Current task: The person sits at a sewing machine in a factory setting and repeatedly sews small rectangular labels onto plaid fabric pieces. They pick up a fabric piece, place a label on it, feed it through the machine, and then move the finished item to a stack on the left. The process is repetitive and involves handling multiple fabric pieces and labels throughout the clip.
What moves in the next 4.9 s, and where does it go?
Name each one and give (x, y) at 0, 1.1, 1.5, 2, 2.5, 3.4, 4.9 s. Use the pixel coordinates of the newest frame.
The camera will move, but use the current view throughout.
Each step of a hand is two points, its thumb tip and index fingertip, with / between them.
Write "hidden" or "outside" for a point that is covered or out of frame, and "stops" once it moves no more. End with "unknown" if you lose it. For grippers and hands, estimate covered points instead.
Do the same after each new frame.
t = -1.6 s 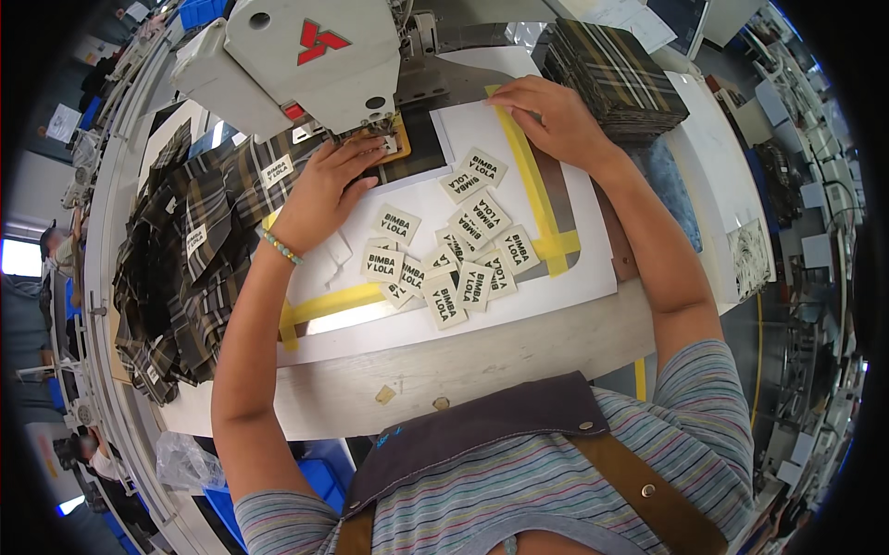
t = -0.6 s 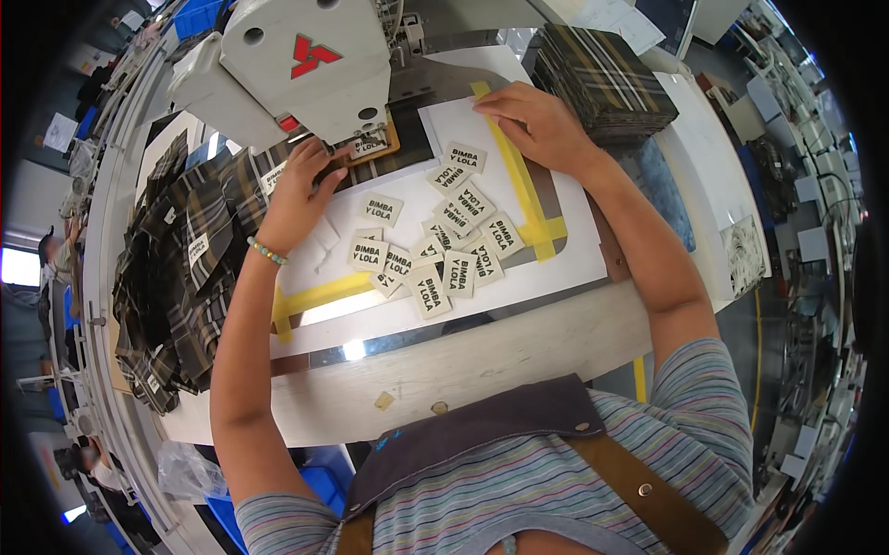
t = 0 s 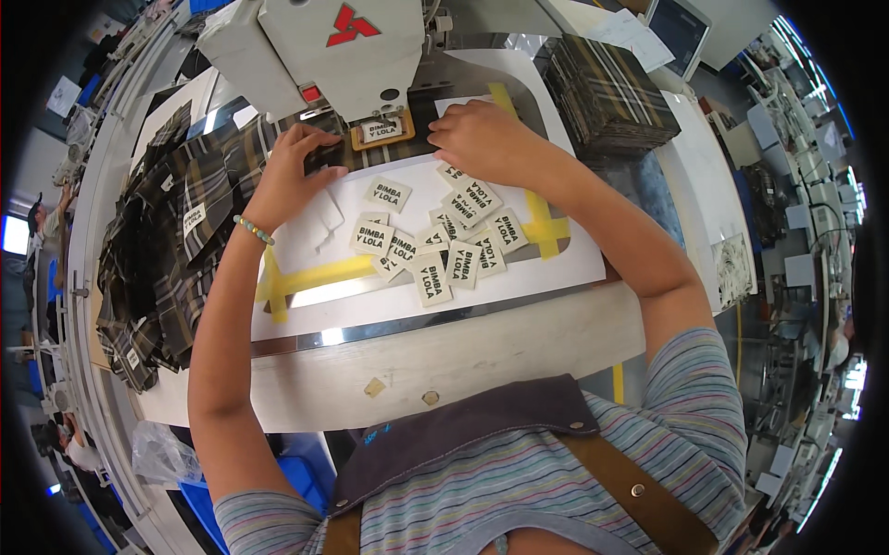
plaid fabric piece with label: (378, 140) (290, 162) stops
plaid fabric piece with label: (250, 155) (197, 184) (196, 213) stops
left hand: (338, 173)/(334, 141) (212, 232)/(214, 213) (300, 399)/(315, 363) (479, 406)/(477, 392) (483, 381)/(477, 375) (491, 382)/(486, 375) (486, 376)/(482, 362)
right hand: (445, 161)/(446, 146) (539, 241)/(534, 218) (568, 447)/(517, 431) (521, 389)/(516, 386) (518, 388)/(511, 376) (533, 387)/(522, 367) (500, 385)/(506, 365)

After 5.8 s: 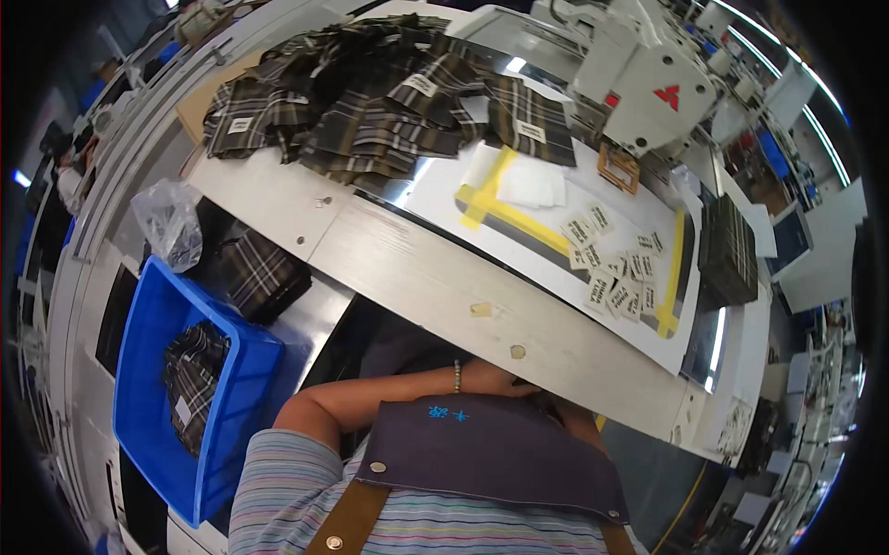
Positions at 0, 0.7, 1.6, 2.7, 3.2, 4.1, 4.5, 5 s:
small white backing sheet: (528, 183) (528, 183) hidden (559, 202) (599, 177) (615, 168) (597, 204) (615, 194)
left hand: (532, 388)/(545, 369) (424, 373)/(439, 344) (584, 222)/(595, 205) (547, 214)/(569, 195) (597, 157)/(607, 171) (600, 163)/(606, 183) (598, 207)/(601, 203) (594, 228)/(611, 211)
right hand: (544, 418)/(542, 395) (758, 554)/outside (639, 240)/(644, 207) (613, 242)/(610, 220) (614, 241)/(607, 227) (630, 198)/(630, 182) (630, 202)/(627, 192) (632, 202)/(631, 202)

